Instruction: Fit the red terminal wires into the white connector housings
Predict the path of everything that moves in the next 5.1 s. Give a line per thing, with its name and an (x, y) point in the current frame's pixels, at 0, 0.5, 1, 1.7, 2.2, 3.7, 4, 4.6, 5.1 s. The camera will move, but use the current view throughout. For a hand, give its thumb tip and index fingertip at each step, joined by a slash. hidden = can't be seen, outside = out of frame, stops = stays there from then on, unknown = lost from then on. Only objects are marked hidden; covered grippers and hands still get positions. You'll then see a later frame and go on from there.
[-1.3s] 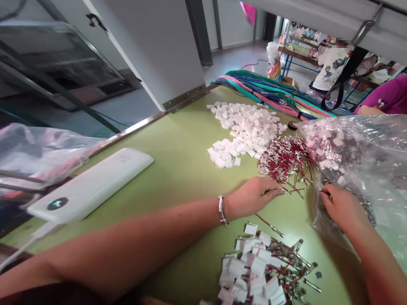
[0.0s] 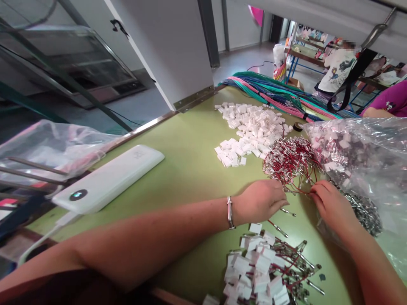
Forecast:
red terminal wire: (303, 192) (301, 200) (289, 189) (289, 189) (290, 196) (298, 193) (292, 202) (286, 208) (286, 208)
red terminal wire: hidden hidden hidden hidden hidden hidden hidden (291, 197) (295, 208)
left hand: (288, 201)/(284, 206) (287, 205)/(303, 192) (284, 186)/(282, 195) (285, 189)/(286, 197) (286, 198)/(290, 205) (293, 201)/(300, 186) (284, 202)/(297, 198) (285, 198)/(293, 194) (294, 208)/(298, 205)
right hand: (314, 193)/(311, 196) (301, 203)/(296, 204) (338, 198)/(337, 200) (335, 198)/(335, 200) (299, 204)/(295, 203) (308, 198)/(304, 194) (302, 210)/(293, 205) (337, 200)/(334, 196) (309, 215)/(305, 218)

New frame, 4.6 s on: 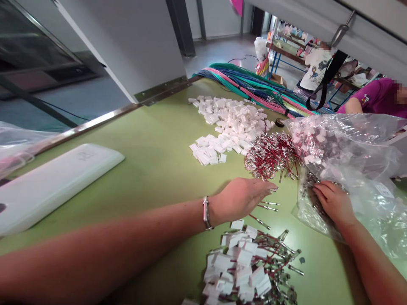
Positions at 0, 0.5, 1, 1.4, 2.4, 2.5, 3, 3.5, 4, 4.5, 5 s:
red terminal wire: (272, 191) (277, 201) (273, 193) (272, 196) (274, 197) (272, 201) (271, 205) (267, 204) (267, 204) hidden hidden
red terminal wire: hidden hidden hidden hidden hidden hidden (280, 174) (285, 172) (301, 149) (276, 184) (272, 180)
left hand: (266, 192)/(275, 188) (275, 201)/(279, 198) (270, 192)/(263, 205) (270, 194)/(269, 205) (269, 198)/(267, 206) (263, 201)/(264, 205) (276, 214)/(262, 207) (269, 193)/(276, 188) (268, 190)/(271, 192) unknown
right hand: (316, 190)/(313, 187) (289, 206)/(286, 210) (285, 199)/(277, 198) (277, 199)/(275, 203) (278, 199)/(276, 206) (276, 202)/(276, 211) (277, 171)/(280, 180) (287, 159)/(289, 172) (301, 143)/(298, 156) (286, 184)/(278, 190) (317, 189)/(316, 191)

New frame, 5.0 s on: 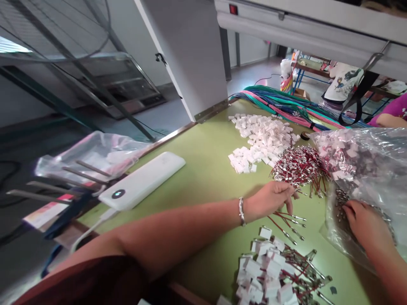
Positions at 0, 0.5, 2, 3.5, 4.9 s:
red terminal wire: (300, 192) (299, 192) (294, 196) (295, 217) hidden
left hand: (296, 189)/(296, 204) (296, 182)/(299, 191) (295, 181)/(294, 188) (286, 208)/(286, 213) (297, 206)/(293, 214)

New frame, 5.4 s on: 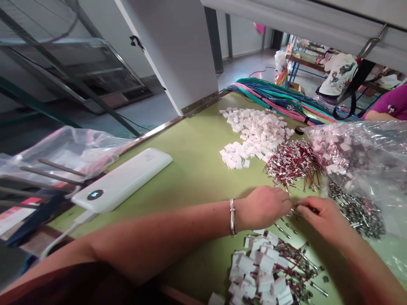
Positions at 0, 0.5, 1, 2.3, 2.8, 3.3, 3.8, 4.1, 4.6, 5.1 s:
red terminal wire: (292, 209) (284, 209) (284, 209) hidden hidden hidden hidden hidden hidden hidden
red terminal wire: hidden (295, 195) (286, 182) (293, 214) (282, 207) (282, 207) hidden hidden hidden hidden
red terminal wire: hidden hidden hidden hidden (271, 179) (285, 193) (290, 206) (293, 187) (289, 187) (287, 189)
left hand: (285, 209)/(280, 211) (290, 196)/(290, 195) (282, 178)/(289, 181) (276, 221)/(281, 222) (272, 182)/(265, 180) (275, 183)/(277, 190) (274, 200)/(281, 208) (277, 189)/(294, 188) (286, 186)/(287, 193) (287, 186)/(286, 192)
right hand: (299, 205)/(293, 208) (304, 198)/(303, 203) (323, 197)/(320, 199) (296, 216)/(299, 229) (298, 208)/(294, 213) (341, 195)/(342, 203) (334, 204)/(338, 208) (336, 200)/(338, 206) (336, 211)/(340, 213) (332, 203)/(333, 207)

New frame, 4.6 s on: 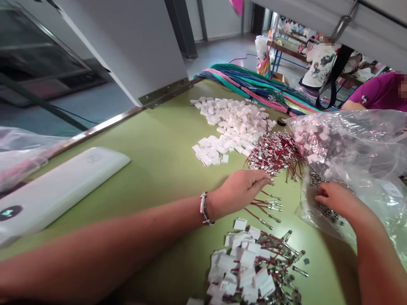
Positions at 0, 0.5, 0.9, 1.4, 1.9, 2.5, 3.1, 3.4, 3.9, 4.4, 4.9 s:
red terminal wire: (270, 180) (269, 182) (275, 189) (271, 201) (274, 197) (270, 196) hidden hidden hidden hidden hidden
red terminal wire: hidden hidden hidden hidden hidden hidden (268, 170) (267, 176) (265, 191) (273, 188) (269, 184)
left hand: (267, 180)/(270, 186) (268, 179)/(268, 186) (272, 190)/(272, 197) (268, 200)/(266, 206) (277, 206)/(264, 204) (272, 186)/(278, 182) (254, 171)/(270, 168) (265, 169)/(268, 170) (262, 196)/(256, 194) (268, 184)/(264, 186) (271, 182)/(262, 192)
right hand: (318, 198)/(321, 200) (314, 191)/(314, 195) (281, 192)/(277, 194) (275, 203)/(280, 216) (294, 171)/(298, 175) (293, 174)/(296, 185) (289, 172)/(284, 182) (276, 188)/(272, 190) (304, 181)/(302, 181) (317, 187)/(312, 186) (300, 185)/(298, 186)

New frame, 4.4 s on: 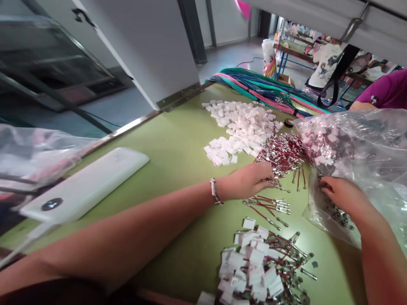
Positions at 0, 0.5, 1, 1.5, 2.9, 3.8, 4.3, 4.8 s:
red terminal wire: (280, 188) (276, 184) (279, 186) (278, 201) (272, 200) hidden hidden hidden
red terminal wire: hidden hidden hidden hidden (276, 182) (278, 189) (268, 200) (268, 200)
red terminal wire: hidden hidden hidden hidden hidden hidden (266, 163) (254, 149)
left hand: (275, 184)/(271, 186) (278, 182)/(270, 192) (281, 189)/(273, 195) (267, 197)/(273, 205) (278, 177)/(275, 185) (284, 187)/(274, 199) (258, 150)/(267, 157) (247, 133)/(257, 140)
right hand: (324, 188)/(319, 188) (307, 186)/(305, 187) (287, 189)/(283, 190) (283, 201)/(283, 211) (320, 182)/(321, 188) (284, 198)/(277, 194) (300, 185)/(297, 186) (302, 187)/(298, 186)

